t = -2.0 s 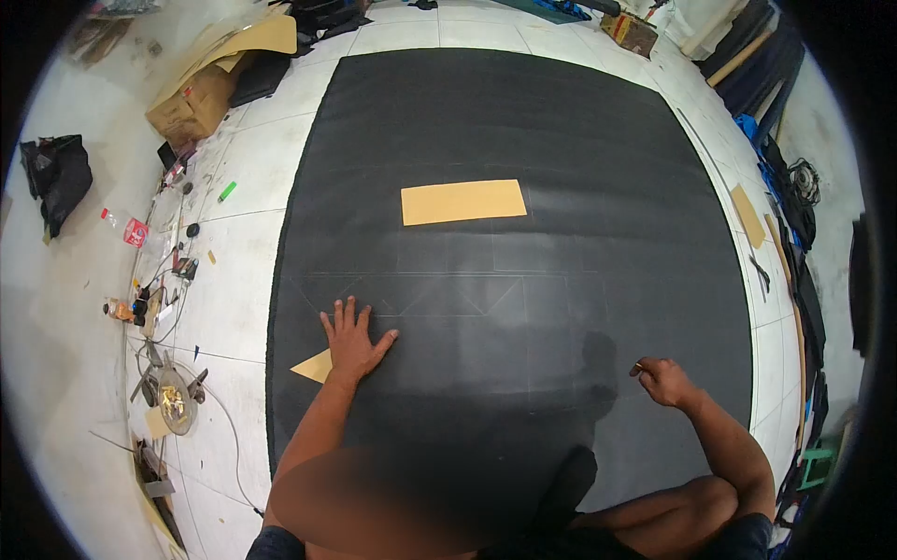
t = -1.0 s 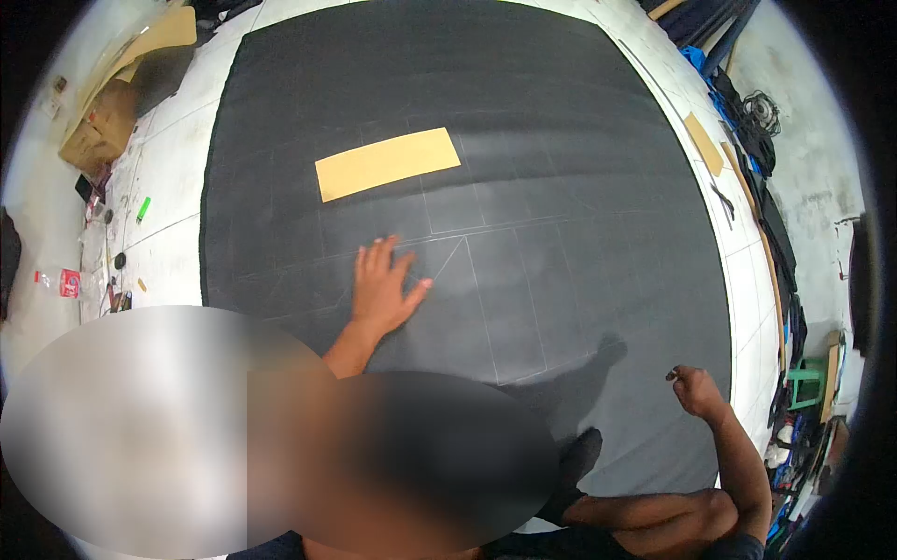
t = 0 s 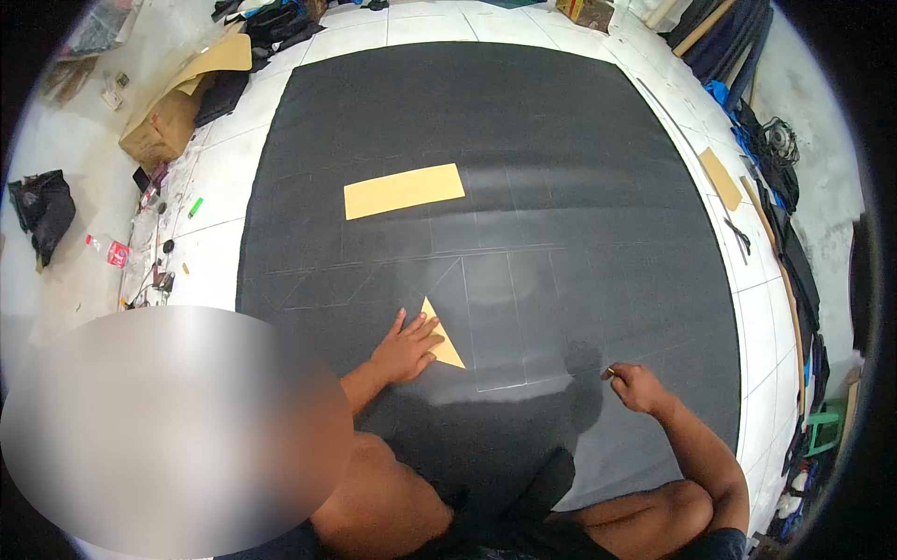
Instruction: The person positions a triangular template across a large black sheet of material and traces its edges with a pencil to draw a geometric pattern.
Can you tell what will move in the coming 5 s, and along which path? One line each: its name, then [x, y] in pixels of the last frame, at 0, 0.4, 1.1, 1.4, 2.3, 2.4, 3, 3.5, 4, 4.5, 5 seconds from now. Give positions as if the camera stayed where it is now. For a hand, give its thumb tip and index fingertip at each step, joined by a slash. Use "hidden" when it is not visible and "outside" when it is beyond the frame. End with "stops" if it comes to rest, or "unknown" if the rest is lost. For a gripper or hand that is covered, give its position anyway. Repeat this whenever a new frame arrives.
yellow triangular cardboard template: [440, 342] [435, 307] [449, 303] [453, 302] [456, 303] [455, 303] [456, 301] stops
thin yellow pencil: [611, 371] [625, 383] [570, 333] [459, 290] stops
left hand: [430, 353]/[441, 338] [430, 330]/[441, 314] [450, 332]/[444, 315] stops
right hand: [617, 380]/[608, 377] [629, 391]/[622, 387] [562, 337]/[570, 330] [450, 295]/[455, 273] [453, 287]/[460, 266] stops

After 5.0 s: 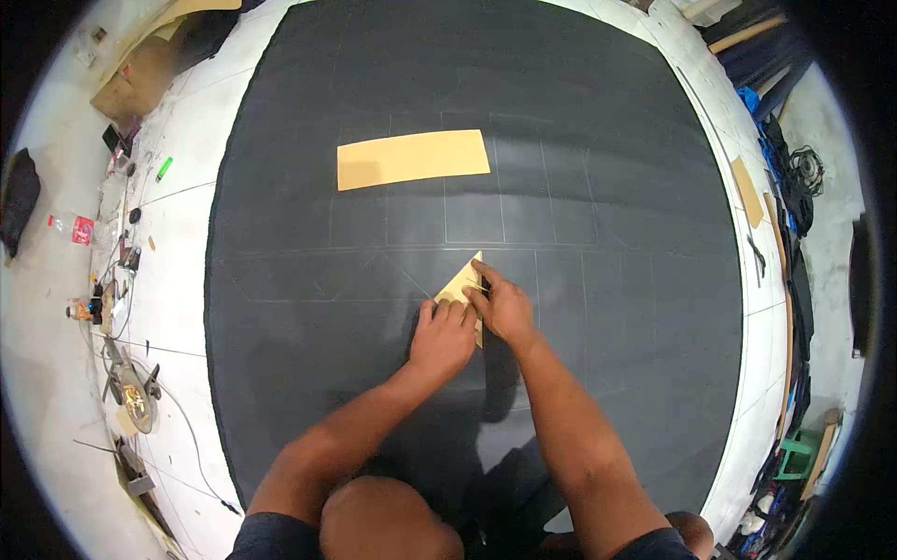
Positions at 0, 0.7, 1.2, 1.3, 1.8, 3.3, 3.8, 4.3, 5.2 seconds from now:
yellow triangular cardboard template: [462, 290] [470, 304] [475, 291] [475, 292] [473, 305] [472, 291] stops
thin yellow pencil: [479, 288] [514, 329] [459, 315] [458, 316] [480, 337] [493, 350] [493, 351] [508, 353] [495, 353]
left hand: [474, 335]/[470, 308] [474, 299]/[465, 300] [462, 295]/[465, 294] [462, 295]/[464, 294] [484, 303]/[468, 298] [475, 331]/[474, 295] stops
right hand: [468, 290]/[478, 264] [521, 317]/[512, 323] [453, 314]/[450, 307] [452, 314]/[449, 306] [475, 339]/[473, 331] [485, 365]/[481, 351] [481, 369]/[478, 353] [492, 359]/[494, 341] [479, 364]/[477, 346]

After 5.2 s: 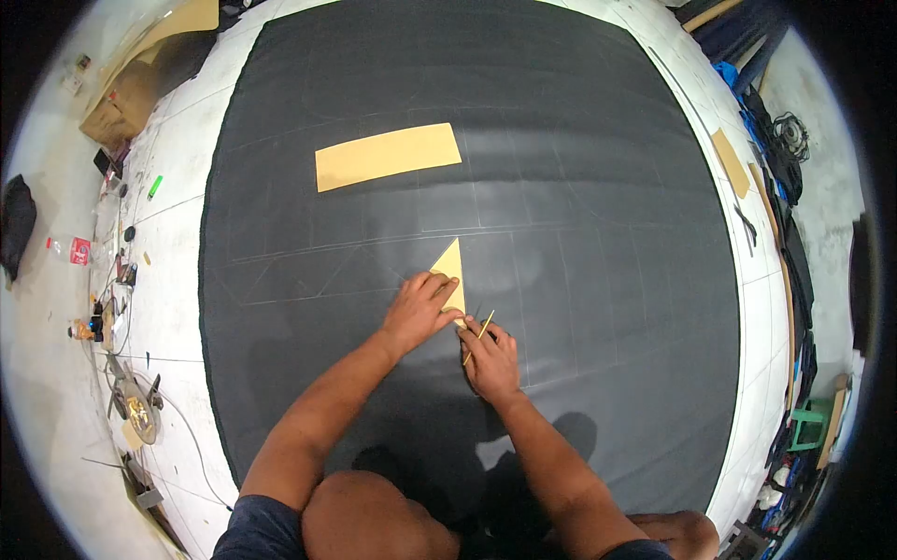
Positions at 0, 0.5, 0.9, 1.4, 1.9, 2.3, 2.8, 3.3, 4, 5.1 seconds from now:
thin yellow pencil: [479, 336] [478, 335] [478, 334] [478, 333] [478, 333] [478, 332] [507, 325] [463, 324] [434, 299] [484, 339]
left hand: [459, 317]/[455, 281] [442, 269]/[444, 259] [428, 279]/[437, 253] [428, 284]/[444, 258] stops
right hand: [465, 348]/[461, 330] [465, 350]/[460, 332] [467, 350]/[461, 331] [466, 350]/[461, 330] [467, 350]/[460, 329] [466, 351]/[459, 328] [501, 330]/[498, 314] [459, 325]/[456, 316] [429, 298]/[426, 289] [478, 338]/[479, 335]

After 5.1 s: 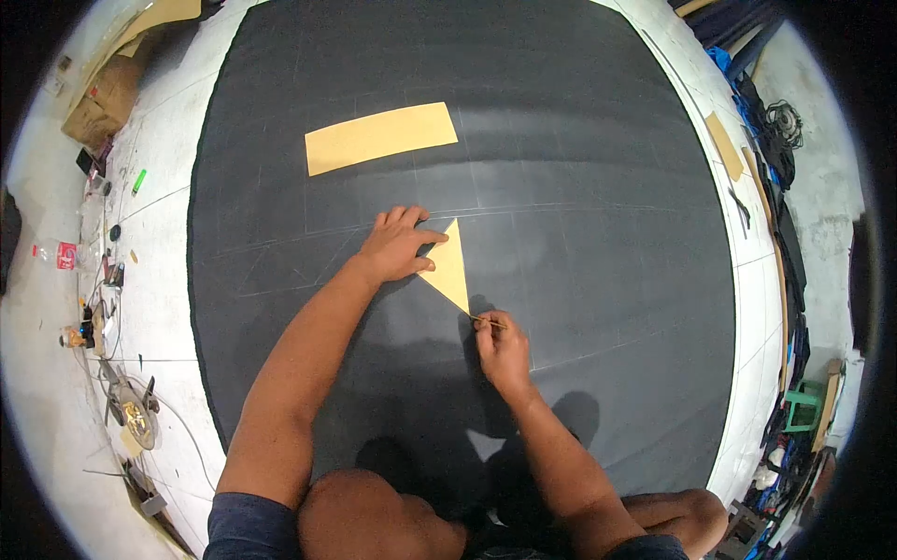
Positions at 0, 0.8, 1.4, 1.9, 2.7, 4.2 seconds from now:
yellow triangular cardboard template: [447, 269] [400, 326] [397, 338] [411, 303] [418, 298] [416, 296]
thin yellow pencil: [488, 322] [471, 356] [435, 371] [446, 348] stops
left hand: [428, 268]/[443, 239] [385, 342]/[365, 319] [389, 330]/[409, 316] [421, 347]/[415, 315] [431, 345]/[423, 307] [433, 347]/[425, 310]
right hand: [482, 322]/[483, 318] [478, 357]/[469, 343] [430, 379]/[428, 349] [444, 354]/[444, 321] [442, 349]/[454, 313] [440, 349]/[455, 313]

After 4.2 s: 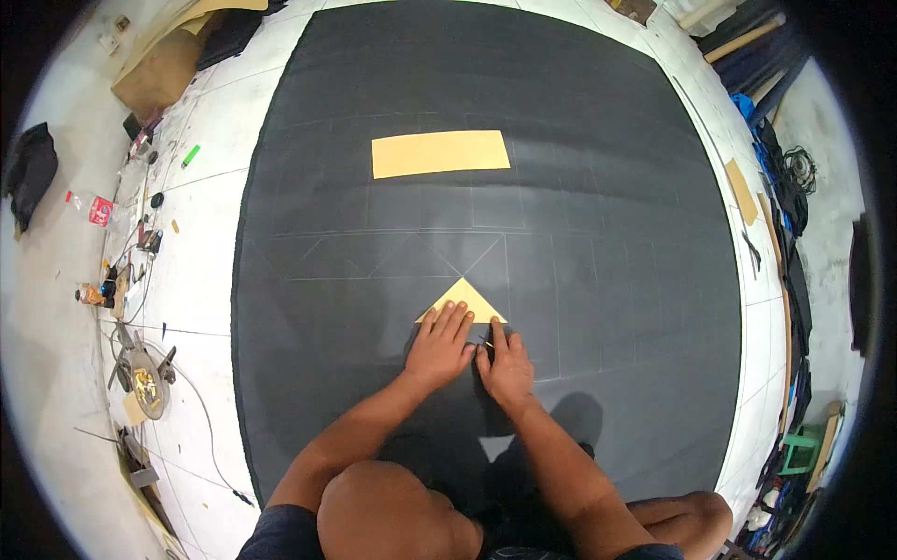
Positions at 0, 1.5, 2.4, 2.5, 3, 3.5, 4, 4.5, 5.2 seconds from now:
yellow triangular cardboard template: [462, 300] [467, 298] [454, 302] [453, 303] [463, 301] [483, 312] stops
thin yellow pencil: [486, 344] [435, 313] [475, 272] [475, 273] [532, 327] [442, 328] [486, 324] [523, 323] [487, 334]
left hand: [472, 349]/[470, 314] [485, 357]/[481, 323] [486, 360]/[475, 317] [486, 361]/[476, 318] [470, 330]/[471, 313] [457, 309]/[457, 312] [474, 314]/[467, 315] [474, 311]/[463, 308] [459, 317]/[463, 319]
right hand: [480, 350]/[497, 319] [424, 314]/[422, 310] [469, 268]/[474, 267] [471, 268]/[474, 267] [529, 322]/[519, 319] [432, 324]/[432, 322] [476, 324]/[477, 319] [523, 318]/[523, 320] [484, 334]/[480, 332]

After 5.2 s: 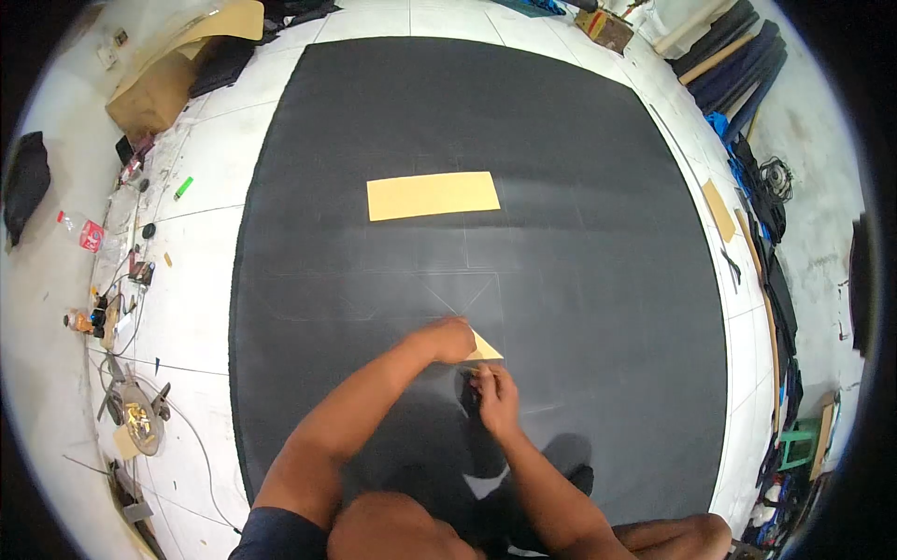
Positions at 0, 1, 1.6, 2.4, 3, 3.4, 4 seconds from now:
yellow triangular cardboard template: [479, 347] [406, 342] [415, 334] stops
thin yellow pencil: [485, 370] [457, 383] [450, 349] [453, 348] [455, 343] stops
left hand: [456, 354]/[460, 355] [405, 368]/[397, 345] [402, 351]/[392, 331] [402, 350]/[390, 331] [402, 351]/[389, 332] [404, 349]/[400, 329] [410, 352]/[414, 336]
right hand: [483, 369]/[477, 368] [442, 397]/[447, 389] [433, 364]/[440, 357] [437, 362]/[443, 356] [435, 359]/[443, 350] stops

